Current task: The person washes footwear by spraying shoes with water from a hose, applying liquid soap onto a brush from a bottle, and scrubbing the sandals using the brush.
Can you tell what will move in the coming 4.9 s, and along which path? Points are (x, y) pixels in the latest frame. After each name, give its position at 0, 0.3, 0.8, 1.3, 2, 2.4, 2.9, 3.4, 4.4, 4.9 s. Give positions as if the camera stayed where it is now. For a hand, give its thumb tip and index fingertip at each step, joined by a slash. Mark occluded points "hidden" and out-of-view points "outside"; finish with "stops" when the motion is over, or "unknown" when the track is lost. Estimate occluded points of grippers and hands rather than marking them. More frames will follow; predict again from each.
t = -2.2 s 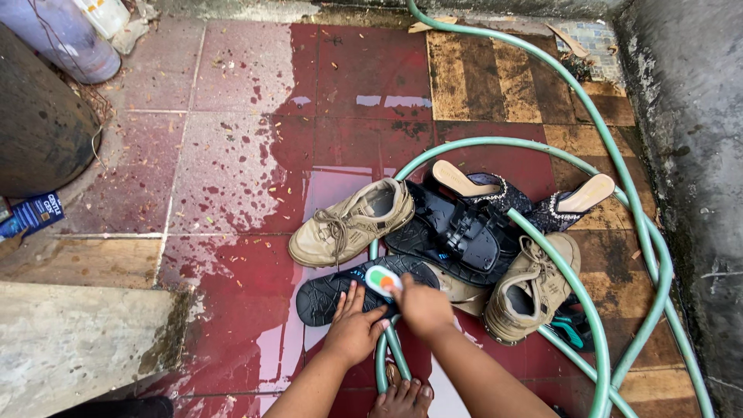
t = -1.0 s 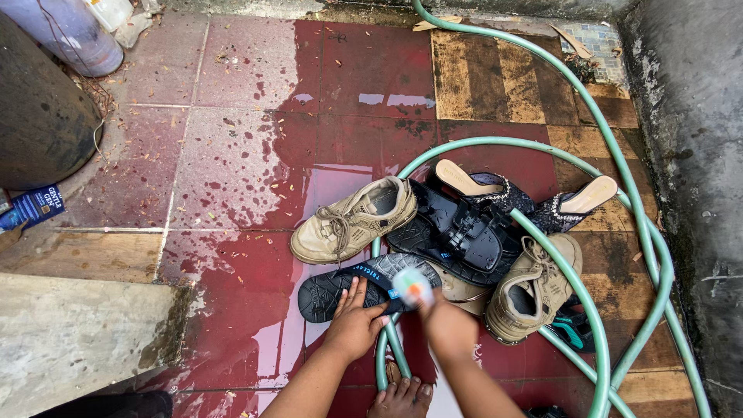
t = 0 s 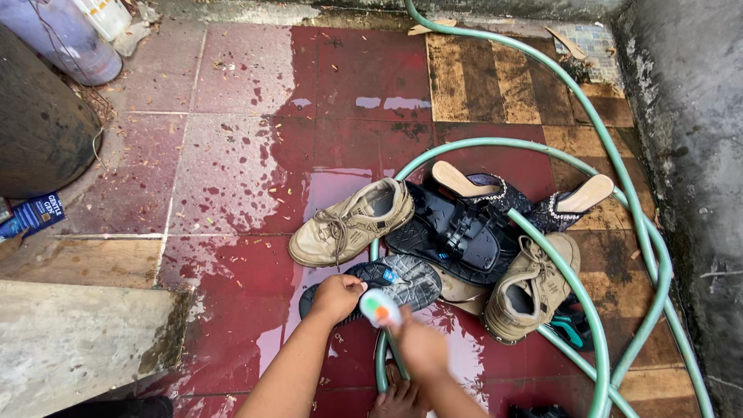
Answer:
white scrub brush with green and orange spots: (382, 311) (382, 308) (438, 279) (388, 309) (424, 260) (377, 278) (425, 263) (416, 252) (339, 289) (389, 279)
left hand: (364, 284)/(361, 285) (365, 279)/(361, 284) (363, 279)/(357, 288) (365, 281)/(362, 285) (371, 319)/(362, 319) (375, 322)/(365, 318) (377, 323)/(362, 292) (342, 290)/(341, 268) (341, 315)/(348, 297) (343, 313)/(351, 293)
right hand: (389, 323)/(404, 314) (388, 314)/(408, 312) (429, 298)/(443, 299) (407, 308)/(424, 290) (414, 274)/(432, 277) (397, 278)/(408, 272) (423, 278)/(437, 279) (408, 265)/(422, 260) (357, 285)/(370, 276) (398, 283)/(412, 280)

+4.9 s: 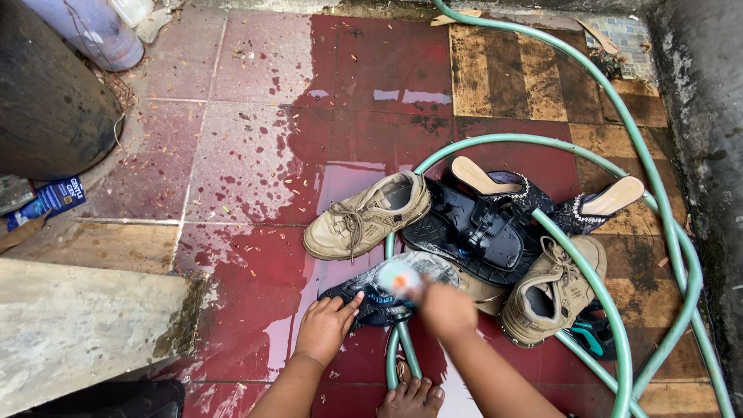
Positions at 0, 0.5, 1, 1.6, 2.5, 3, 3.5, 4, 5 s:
white scrub brush with green and orange spots: (401, 281) (426, 252) (399, 271) (458, 282) (420, 289) (396, 313) (458, 264) (416, 292) (402, 311)
left hand: (353, 314)/(362, 293) (352, 315)/(360, 296) (353, 315)/(359, 299) (353, 311)/(359, 293) (361, 317)/(361, 294) (364, 309)/(355, 293) (376, 313)/(355, 279) (376, 298)/(364, 295) (377, 295)/(368, 297)
right hand: (409, 286)/(424, 283) (421, 268)/(437, 264) (407, 277)/(423, 273) (450, 296)/(460, 294) (433, 287)/(437, 293) (420, 300)/(427, 303) (472, 268)/(474, 277) (431, 299)/(437, 306) (424, 308)/(420, 302)

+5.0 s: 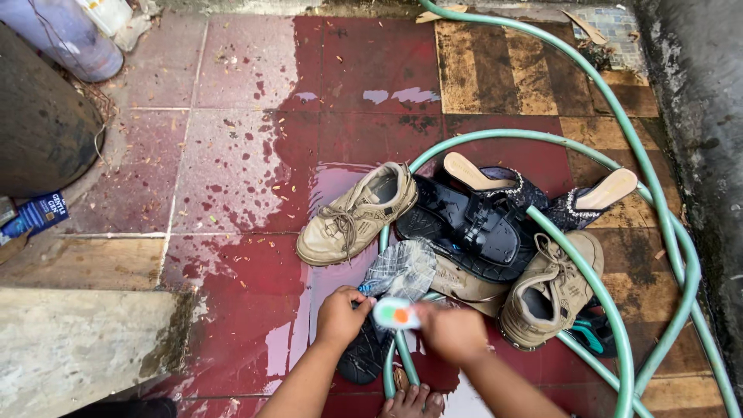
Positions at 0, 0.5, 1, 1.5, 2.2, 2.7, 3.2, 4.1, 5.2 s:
black flip-flop with blue-lettered strap: (385, 307) (385, 307) (376, 300) (433, 301) (430, 313) (407, 306) (394, 305) (376, 284) (385, 286)
white scrub brush with green and orange spots: (398, 315) (414, 282) (419, 264) (439, 220) (404, 269) (453, 246) (402, 302) (450, 259) (397, 312)
left hand: (373, 299)/(364, 301) (371, 301)/(360, 301) (366, 294)/(352, 295) (427, 320)/(408, 309) (377, 285)/(375, 282) (345, 293)/(344, 284) (352, 294)/(340, 284) (331, 305)/(322, 299) (341, 301)/(331, 304)
right hand: (420, 311)/(417, 305) (436, 281)/(445, 298) (441, 264)/(441, 274) (456, 222)/(454, 236) (396, 293)/(419, 290) (451, 261)/(459, 270) (400, 318)/(419, 315) (444, 273)/(457, 282) (408, 320)/(428, 305)

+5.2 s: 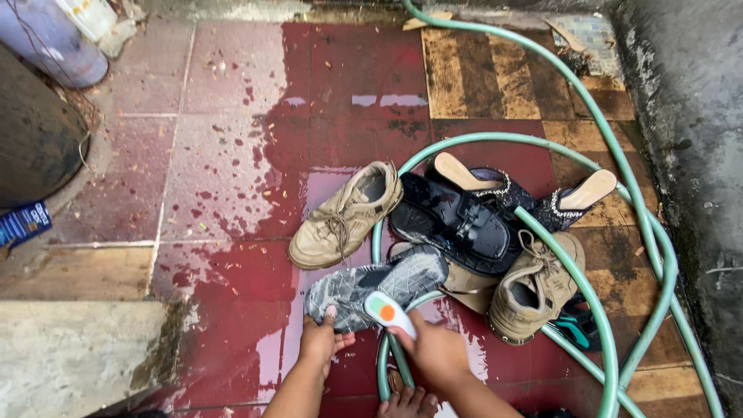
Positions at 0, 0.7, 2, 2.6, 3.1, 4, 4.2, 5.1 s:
black flip-flop with blue-lettered strap: (376, 288) (370, 292) (375, 285) (376, 305) (381, 306) (376, 302) stops
white scrub brush with green and orange spots: (389, 313) (422, 271) (452, 258) (395, 269) (380, 290) (424, 290) (424, 298) (431, 319)
left hand: (332, 305)/(322, 308) (330, 311)/(324, 312) (333, 304)/(324, 308) (389, 332)/(379, 308) (366, 340)/(375, 321) (363, 329)/(370, 313) (359, 328)/(367, 312) (357, 328)/(366, 312)
right hand: (400, 320)/(419, 305) (406, 299)/(430, 285) (437, 281)/(455, 281) (395, 287)/(418, 282) (382, 304)/(406, 302) (420, 310)/(446, 297) (418, 318)/(442, 305) (426, 344)/(445, 327)

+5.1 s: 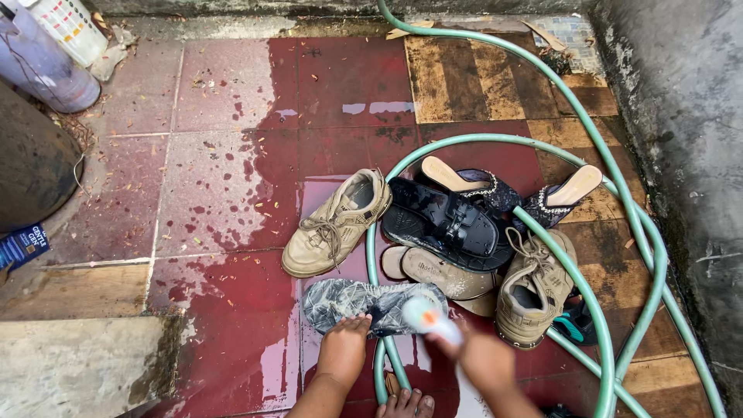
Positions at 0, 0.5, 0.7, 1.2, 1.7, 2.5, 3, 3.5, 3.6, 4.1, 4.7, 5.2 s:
white scrub brush with green and orange spots: (431, 319) (417, 323) (444, 283) (466, 267) (429, 242) (388, 323) (377, 327) (386, 317) (398, 297) (379, 353) (392, 273) (374, 287)
left hand: (358, 332)/(366, 316) (355, 332)/(364, 316) (354, 336)/(362, 319) (365, 301)/(361, 299) (376, 303)/(369, 283) (364, 294)/(368, 282) (362, 289)/(368, 280) (361, 292)/(368, 283) (360, 291)/(367, 282) (360, 293)/(367, 281) (366, 314)/(342, 313) (331, 309)/(331, 301)
right hand: (426, 344)/(445, 327) (437, 324)/(461, 311) (446, 298)/(465, 301) (468, 282)/(477, 296) (434, 252)/(446, 260) (399, 335)/(412, 316) (382, 348)/(399, 323) (394, 336)/(415, 327) (403, 316)/(422, 315) (388, 369)/(399, 339) (401, 281)/(419, 272) (383, 309)/(393, 287)

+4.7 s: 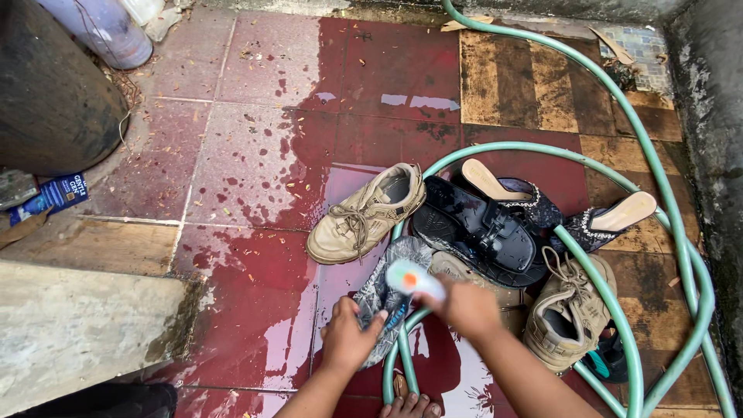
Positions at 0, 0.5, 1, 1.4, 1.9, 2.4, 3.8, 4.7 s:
white scrub brush with green and orange spots: (412, 280) (391, 291) (389, 306) (394, 326) (423, 264) (390, 285) (394, 309) (378, 315)
left hand: (380, 317)/(356, 312) (345, 306)/(346, 297) (345, 324)/(352, 303) (351, 322)/(352, 303) (343, 321)/(346, 313) (379, 345)/(368, 352) (363, 310)/(363, 305) (354, 315)/(351, 298)
right hand: (421, 290)/(440, 282) (399, 316)/(411, 294) (404, 326)/(415, 297) (391, 344)/(409, 314) (419, 287)/(443, 278) (397, 303)/(421, 294) (398, 331)/(422, 313) (380, 331)/(405, 323)

